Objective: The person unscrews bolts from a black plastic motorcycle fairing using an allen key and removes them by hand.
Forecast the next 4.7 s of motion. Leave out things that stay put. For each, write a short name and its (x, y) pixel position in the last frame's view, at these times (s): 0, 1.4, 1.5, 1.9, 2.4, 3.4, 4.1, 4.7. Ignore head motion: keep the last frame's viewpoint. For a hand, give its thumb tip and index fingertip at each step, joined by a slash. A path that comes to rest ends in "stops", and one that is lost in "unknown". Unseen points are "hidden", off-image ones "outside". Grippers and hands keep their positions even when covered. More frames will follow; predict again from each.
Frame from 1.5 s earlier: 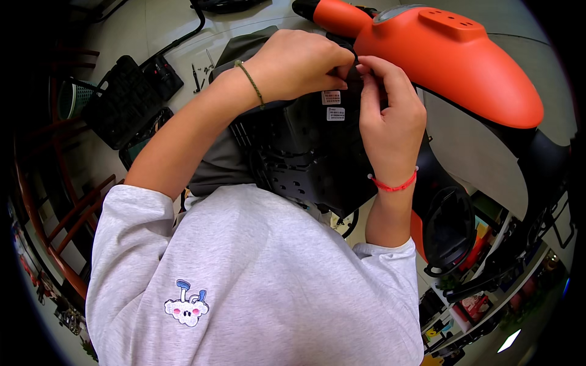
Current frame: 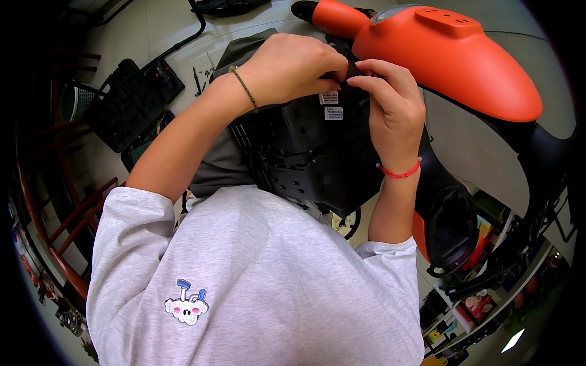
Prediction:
black plastic fairing housing: (298, 151) (297, 150) (298, 150) (297, 150) (300, 146) (309, 130) stops
small black allen key: (353, 70) (355, 65) (357, 66) (356, 74) (368, 72) (381, 72) stops
left hand: (331, 85)/(331, 73) (332, 83)/(326, 68) (331, 82)/(327, 68) (329, 85)/(332, 72) (331, 84)/(330, 71) (239, 119)/(242, 124) (267, 177)/(277, 162) (265, 178)/(274, 161)
right hand: (370, 84)/(361, 71) (365, 74)/(362, 60) (354, 78)/(358, 65) (350, 77)/(352, 67) (362, 77)/(365, 69) (372, 78)/(370, 69) stops

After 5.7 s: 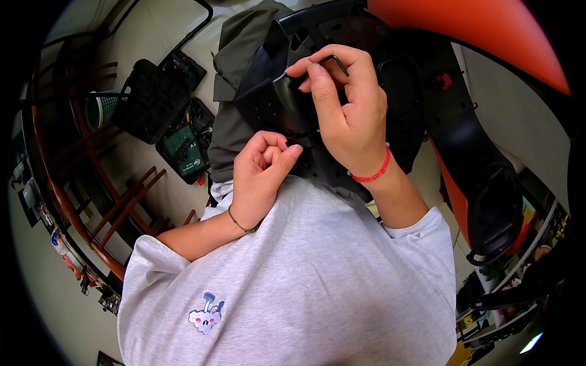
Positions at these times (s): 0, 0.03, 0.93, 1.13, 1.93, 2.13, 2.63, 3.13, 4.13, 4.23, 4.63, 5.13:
black plastic fairing housing: (307, 105) (307, 105) (307, 105) (307, 105) (307, 105) (321, 95) (324, 96) (336, 96) stops
small black allen key: (330, 59) (329, 60) (371, 41) (368, 41) (390, 46) (395, 65) (376, 75) (430, 61) (469, 93) (470, 94) (473, 97) hidden
black plastic cover with two white labels: (338, 73) (338, 73) (338, 73) (338, 73) (338, 73) (338, 73) (350, 68) (376, 39) (458, 124) (461, 117) (471, 103) (453, 101)
left hand: (299, 151)/(292, 151) (301, 153)/(294, 152) (289, 148)/(286, 137) (292, 148)/(289, 140) (304, 156)/(296, 143) (310, 152)/(301, 139) (314, 154)/(304, 142) (302, 146)/(306, 123) (259, 80)/(264, 92) (255, 81)/(259, 93) (247, 82)/(251, 95) (239, 83)/(240, 96)
right hand: (315, 69)/(320, 58) (315, 69)/(320, 58) (362, 47)/(363, 41) (356, 47)/(360, 42) (395, 45)/(395, 20) (387, 86)/(373, 65) (367, 104)/(362, 78) (389, 70)/(399, 50) (464, 138)/(458, 135) (463, 126)/(457, 127) (472, 104)/(474, 102) (444, 110)/(447, 104)

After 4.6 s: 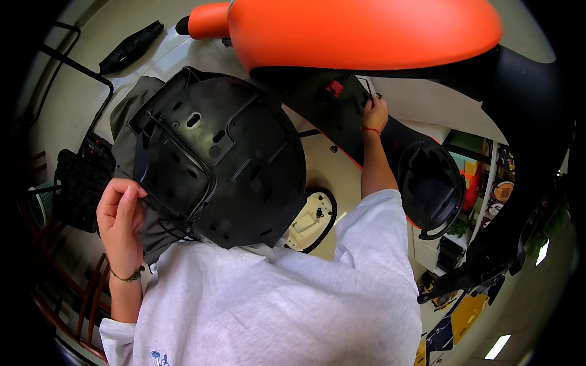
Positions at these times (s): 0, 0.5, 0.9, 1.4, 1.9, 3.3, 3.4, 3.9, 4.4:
black plastic cover with two white labels: (368, 99) (351, 104) (348, 106) (353, 105) (350, 104) stops
right hand: (370, 99)/(372, 96) (344, 115)/(345, 108) (349, 110)/(350, 105) (354, 114)/(351, 110) (344, 118)/(343, 109) (297, 92)/(297, 91) (294, 94)/(295, 94) (293, 96)/(295, 97) (290, 93)/(294, 91)

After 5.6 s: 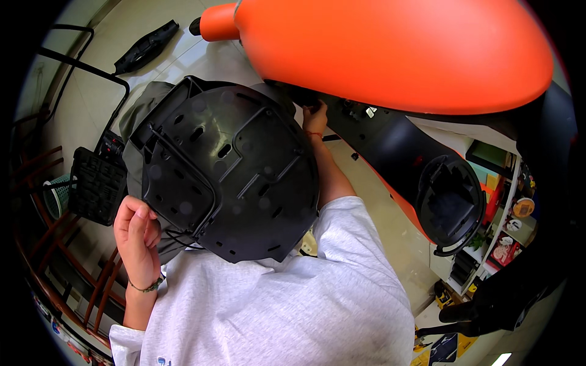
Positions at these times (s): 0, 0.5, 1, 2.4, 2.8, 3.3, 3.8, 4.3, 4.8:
allen key set in red holder: hidden hidden (358, 100) (361, 194) (218, 269) (182, 250) (157, 246) (140, 257) (124, 245)
long black allen key: hidden hidden hidden hidden hidden hidden (231, 251) (222, 235) (277, 203)
left hand: (139, 205)/(145, 216) (139, 203)/(143, 214) (142, 204)/(146, 211) (214, 256)/(217, 243) (231, 285)/(230, 235) (214, 261)/(208, 217) (178, 231)/(187, 199) (174, 244)/(171, 208) (157, 231)/(155, 199)
right hand: (305, 106)/(319, 100) (301, 106)/(312, 107) (358, 106)/(364, 110) (358, 216)/(363, 184) (260, 272)/(266, 230) (232, 265)/(231, 217) (241, 273)/(245, 234) (222, 251)/(236, 240) (313, 226)/(293, 199)

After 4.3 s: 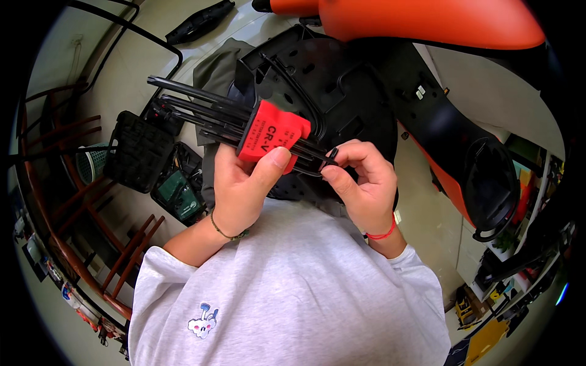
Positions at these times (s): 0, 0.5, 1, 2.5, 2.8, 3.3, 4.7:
black plastic fairing housing: (316, 105) (316, 105) (316, 105) (304, 123) (305, 122) (305, 120) (276, 134)
allen key set in red holder: (264, 133) (239, 129) (346, 155) hidden hidden (399, 61) (399, 61)
long black allen key: (320, 156) (371, 133) (407, 130) hidden hidden hidden (371, 93)
left hand: (277, 153)/(271, 124) (254, 143)/(249, 118) (368, 188)/(361, 150) (213, 106)/(218, 104) (215, 95)/(223, 104) (220, 82)/(225, 86) (208, 176)/(213, 175)
right hand: (320, 172)/(333, 163) (403, 155)/(385, 130) (346, 203)/(381, 147) (395, 61)/(403, 64) (404, 62)/(410, 64) (406, 118)/(403, 107) (355, 124)/(365, 104)

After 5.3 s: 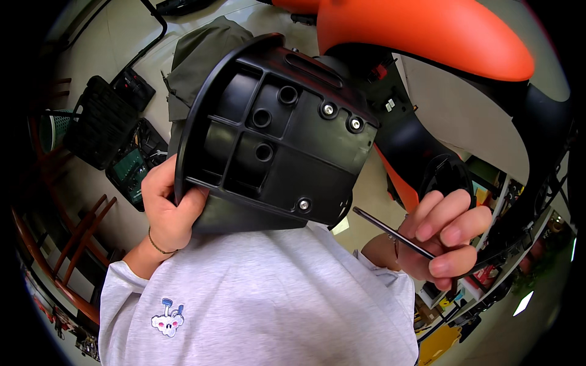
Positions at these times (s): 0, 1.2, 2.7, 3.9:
black plastic fairing housing: (275, 137) (286, 123) (287, 161) (287, 161)
long black allen key: (403, 239) (345, 195) (311, 149) (370, 126)
left hand: (199, 189)/(207, 172) (234, 186)/(227, 168) (250, 207)/(329, 158) (369, 142)/(313, 139)
right hand: (428, 294)/(430, 268) (330, 223)/(326, 194) (315, 155)/(307, 152) (308, 155)/(322, 137)

